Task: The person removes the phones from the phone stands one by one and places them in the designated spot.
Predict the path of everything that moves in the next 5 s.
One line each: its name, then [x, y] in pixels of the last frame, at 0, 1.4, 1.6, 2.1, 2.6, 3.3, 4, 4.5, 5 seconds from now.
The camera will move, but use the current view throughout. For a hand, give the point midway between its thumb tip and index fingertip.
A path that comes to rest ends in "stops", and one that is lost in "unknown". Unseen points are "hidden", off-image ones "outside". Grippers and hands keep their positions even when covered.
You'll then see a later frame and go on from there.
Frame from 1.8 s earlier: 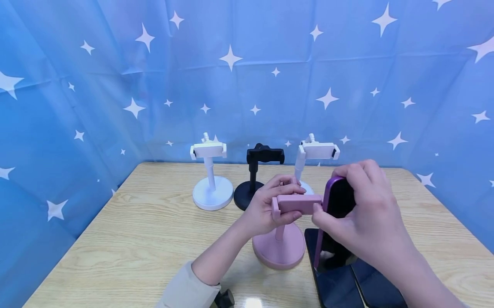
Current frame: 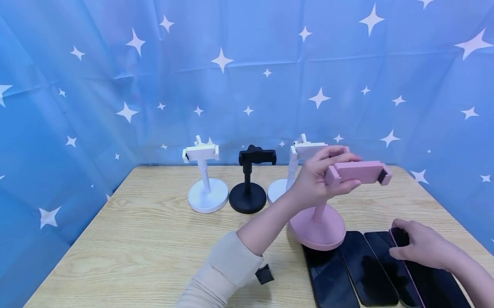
purple-edged smartphone: [429, 275] [454, 290] [455, 290] [452, 287] [446, 276] [440, 270] [437, 272] [438, 273] hidden
pink phone stand: [321, 208] [346, 190] [346, 190] [343, 187] [342, 187] [341, 187] [341, 188] [341, 188] hidden
left hand: [363, 174] [395, 161] [395, 160] [390, 159] [386, 158] stops
right hand: [396, 239] [426, 262] [427, 263] [423, 259] [417, 252] [410, 244] [405, 239] [407, 239] unknown

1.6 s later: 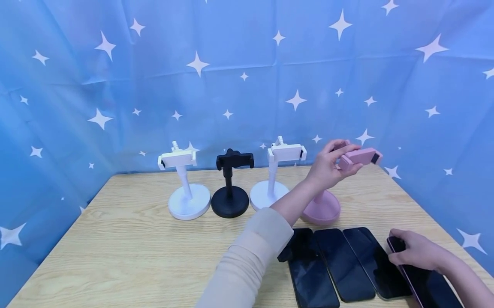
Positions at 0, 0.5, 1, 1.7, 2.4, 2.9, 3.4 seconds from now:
purple-edged smartphone: [424, 278] [421, 275] [416, 265] [411, 260] [409, 262] [410, 263] hidden
left hand: [366, 158] [362, 157] [358, 157] stops
right hand: [399, 254] [396, 251] [390, 244] [384, 237] [380, 232] [382, 233] unknown

